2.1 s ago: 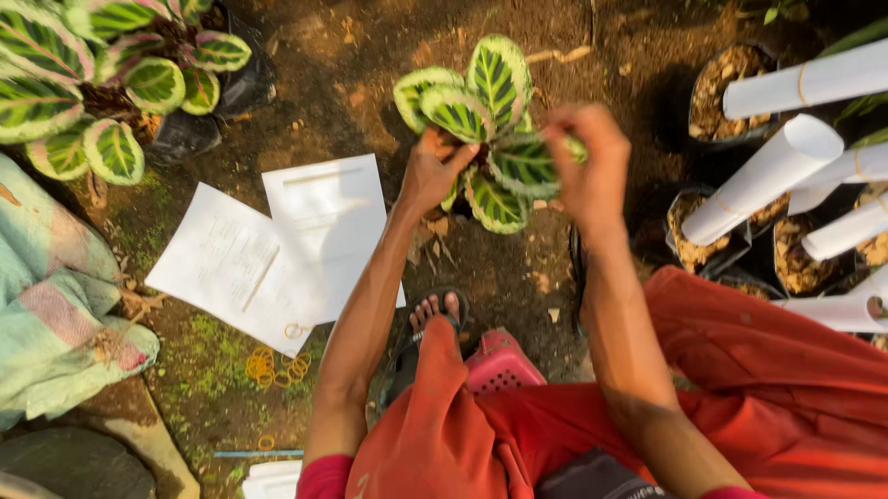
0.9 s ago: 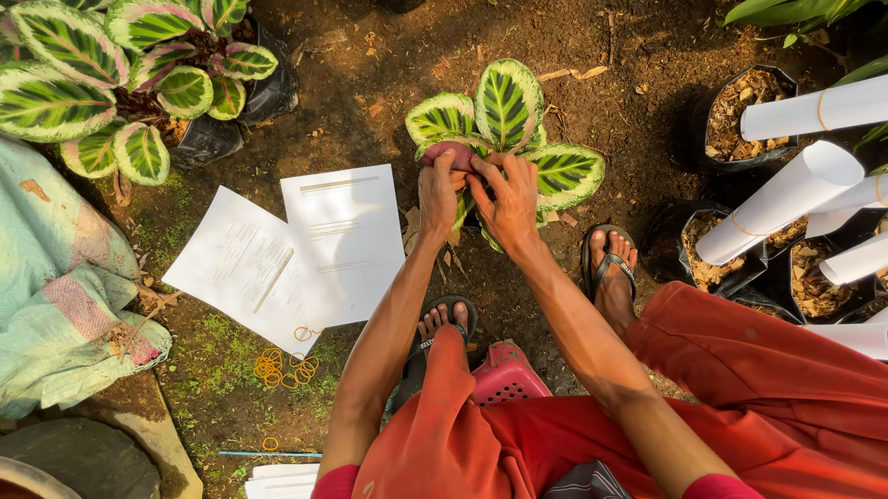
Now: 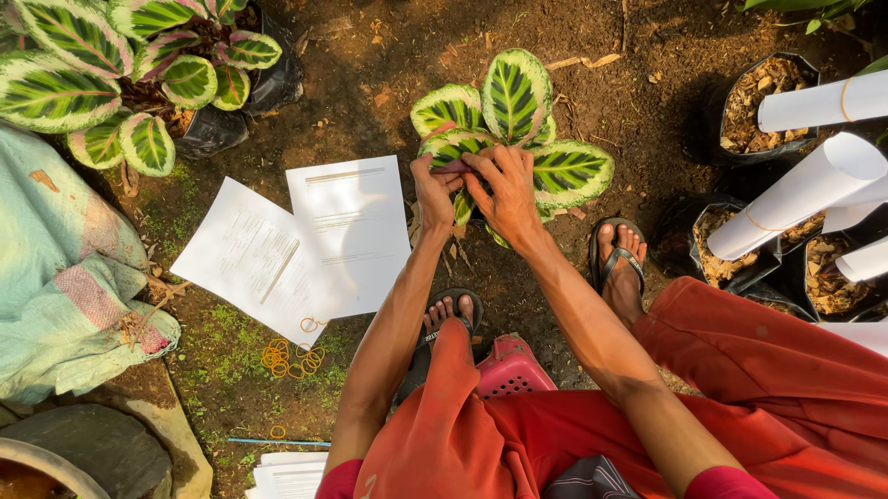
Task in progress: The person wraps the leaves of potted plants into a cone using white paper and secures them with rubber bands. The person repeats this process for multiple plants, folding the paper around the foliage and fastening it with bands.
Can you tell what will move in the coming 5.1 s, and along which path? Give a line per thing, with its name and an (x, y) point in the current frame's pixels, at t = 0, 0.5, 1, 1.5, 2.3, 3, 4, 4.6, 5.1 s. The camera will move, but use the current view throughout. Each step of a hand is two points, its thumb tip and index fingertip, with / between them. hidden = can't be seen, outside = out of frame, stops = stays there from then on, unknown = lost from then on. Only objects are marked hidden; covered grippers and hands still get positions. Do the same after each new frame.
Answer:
left hand: (427, 153)/(449, 130) (460, 153)/(456, 128) (482, 162)/(483, 166) (479, 152)/(481, 149) (501, 152)/(501, 121) (506, 153)/(508, 129) (506, 148)/(507, 136) (502, 144)/(501, 133) (488, 155)/(487, 147)
right hand: (467, 176)/(467, 157) (470, 172)/(476, 159) (488, 161)/(490, 154) (488, 163)/(507, 141) (508, 155)/(517, 150) (509, 161)/(513, 149) (517, 165)/(531, 146) (509, 160)/(520, 135) (497, 164)/(498, 145)

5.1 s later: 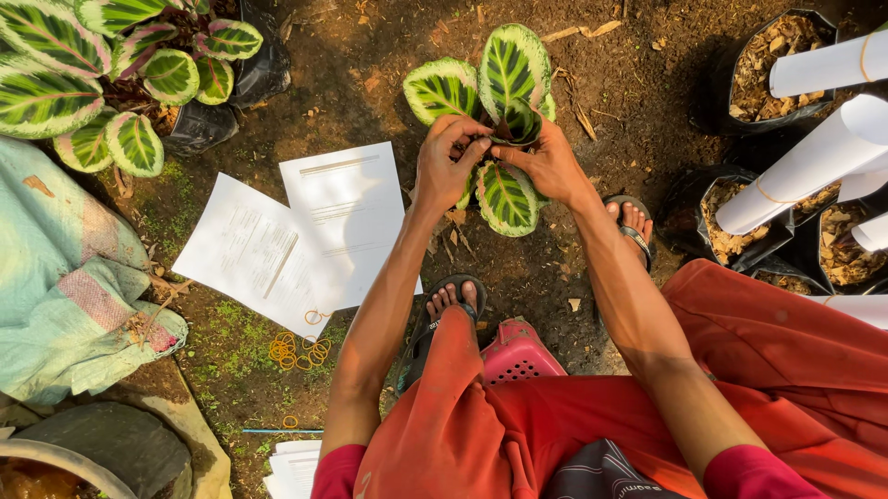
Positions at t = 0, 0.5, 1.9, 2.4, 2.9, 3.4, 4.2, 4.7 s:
variegated plant in black polybag: (497, 125) (496, 122) (476, 136) (478, 141) (487, 135) stops
left hand: (486, 142)/(484, 133) (508, 173)/(484, 135) (485, 144)/(474, 126) (480, 139)/(452, 115) (482, 144)/(480, 127) (461, 185)/(463, 170) (488, 156)/(466, 130) (491, 156)/(489, 144)

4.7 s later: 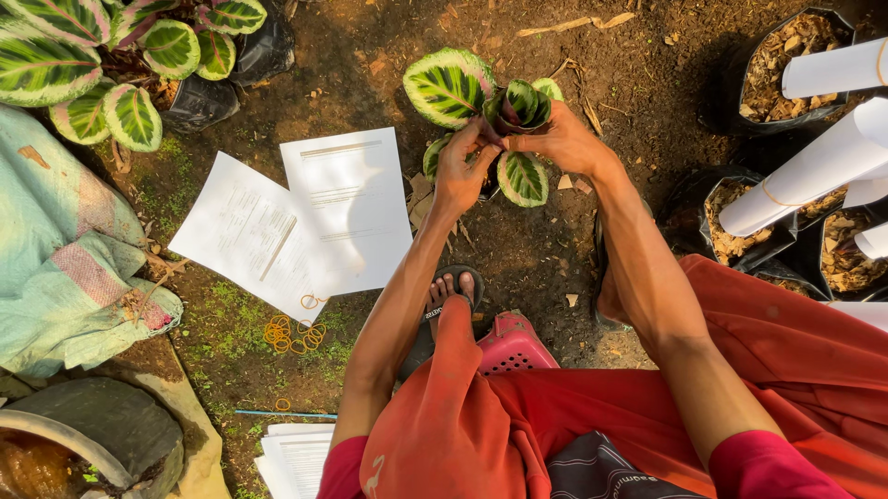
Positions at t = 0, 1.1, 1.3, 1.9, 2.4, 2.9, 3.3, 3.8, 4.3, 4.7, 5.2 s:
variegated plant in black polybag: (495, 118) (479, 119) (481, 117) (481, 118) (475, 118) (475, 115) (480, 118) (487, 121) (491, 116) (504, 115) (508, 115)
left hand: (500, 145)/(498, 132) (502, 135)/(489, 136) (499, 137)/(490, 133) (497, 129)/(480, 111) (500, 127)/(484, 98) (499, 123)/(490, 109) (501, 132)/(488, 107) (499, 139)/(492, 102) (502, 132)/(500, 89) (434, 101)/(430, 92) (480, 110)/(488, 96)
right hand: (506, 146)/(501, 120) (539, 109)/(516, 126) (569, 101)/(563, 114) (514, 129)/(506, 109) (507, 129)/(508, 104) (494, 139)/(513, 119) (527, 134)/(529, 122) (525, 146)/(538, 124) (506, 143)/(517, 119) (517, 132)/(530, 104) (516, 130)/(528, 104)

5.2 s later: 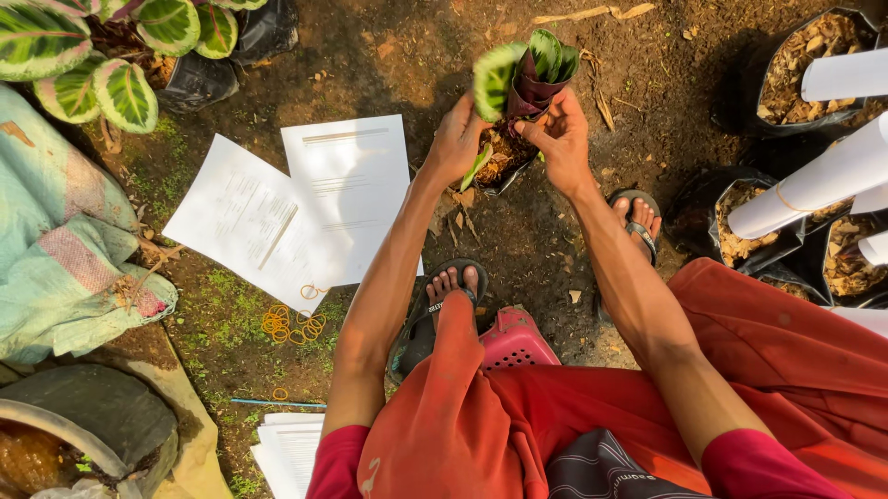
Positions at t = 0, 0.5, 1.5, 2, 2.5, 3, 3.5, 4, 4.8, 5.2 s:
variegated plant in black polybag: (513, 111) (516, 105) (513, 108) (508, 113) (508, 116) (502, 137) (512, 132) (509, 131) stops
left hand: (485, 104)/(494, 90) (428, 111)/(445, 94) (508, 141)/(497, 114) (504, 133)/(491, 119) (458, 155)/(446, 165) (430, 131)/(438, 103) (486, 145)/(488, 106) (510, 145)/(488, 93) (503, 154)/(501, 131) (506, 150)/(503, 131)
right hand: (521, 126)/(535, 101) (521, 121)/(541, 105) (518, 131)/(524, 105) (515, 142)/(523, 105) (514, 135)/(528, 110) (512, 146)/(521, 112) (506, 142)/(519, 117) (503, 143)/(515, 123) (504, 152)/(513, 117) (509, 152)/(512, 118)

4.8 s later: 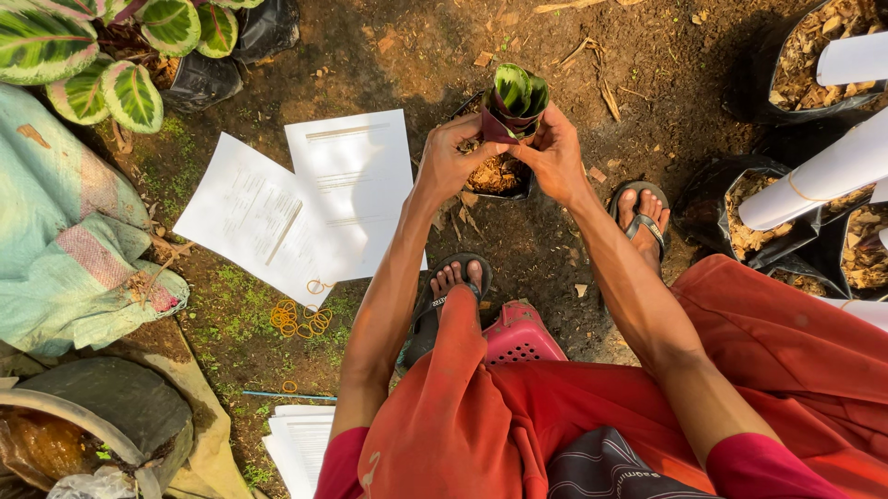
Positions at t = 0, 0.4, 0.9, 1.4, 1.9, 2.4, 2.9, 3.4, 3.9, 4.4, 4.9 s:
variegated plant in black polybag: (506, 132) (505, 128) (503, 133) (509, 120) (508, 122) (507, 120) (510, 124) (500, 98) (502, 137) (509, 138) (502, 129)
white printed paper sheet: (354, 195) (354, 195) (354, 195) (354, 195) (354, 195) (354, 195) (352, 195) (572, 220) (646, 118) (614, 131) (582, 142)
left hand: (503, 148)/(502, 124) (506, 143)/(504, 124) (510, 146)/(503, 126) (510, 141)/(496, 130) (509, 140)/(498, 123) (506, 136)/(492, 120) (508, 138)/(493, 125) (501, 125)/(476, 124) (504, 150)/(499, 135) (514, 154)/(508, 125) (507, 139)/(502, 120)
right hand: (505, 146)/(514, 110) (510, 146)/(513, 110) (517, 140)/(537, 114) (443, 269)/(454, 269) (406, 244)/(417, 227) (412, 247)/(428, 230) (431, 248)/(434, 251) (677, 200)/(683, 185) (816, 115)/(814, 100) (745, 105)/(741, 96) (636, 219)/(647, 190)

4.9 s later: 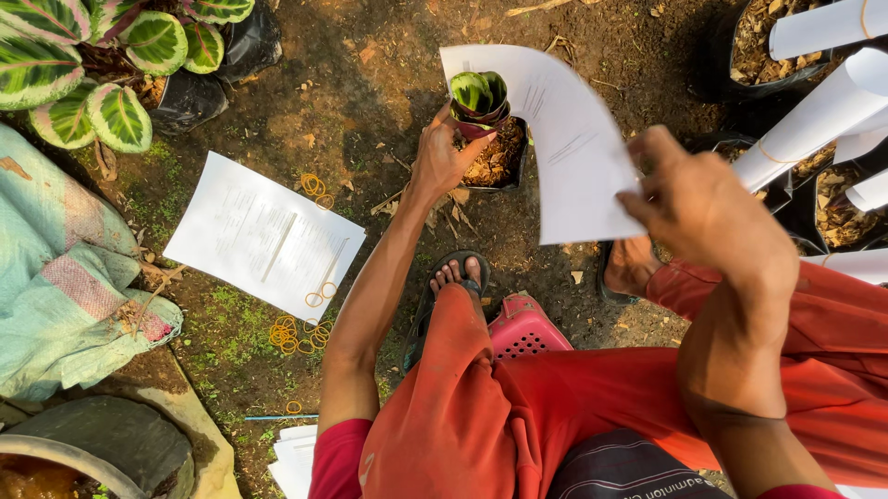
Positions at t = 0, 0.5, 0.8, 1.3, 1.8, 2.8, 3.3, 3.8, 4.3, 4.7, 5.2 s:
variegated plant in black polybag: (486, 128) (484, 123) (495, 133) (489, 128) (485, 121) (487, 118) (488, 127) (488, 128) (496, 124) (504, 127) (493, 132)
white printed paper sheet: (566, 125) (541, 125) (573, 142) (536, 145) (523, 135) (513, 125) (503, 142) (492, 170) (497, 140) (485, 127) (475, 76)
left hand: (491, 136)/(485, 119) (490, 143)/(483, 126) (496, 147)/(485, 108) (496, 143)/(488, 115) (494, 137)/(487, 118) (500, 143)/(490, 90) (499, 149)/(460, 74) (501, 159)/(413, 44) (358, 200)/(327, 163) (455, 155)/(402, 147) (520, 146)/(479, 104)
right hand: (626, 194)/(632, 166) (519, 170)/(568, 89) (591, 97)/(587, 79) (560, 119)/(559, 111) (530, 142)/(508, 96) (475, 151)/(462, 101) (483, 167)/(462, 111) (477, 163)/(463, 123) (479, 156)/(473, 123) (477, 152)/(477, 131) (476, 156)/(481, 113)

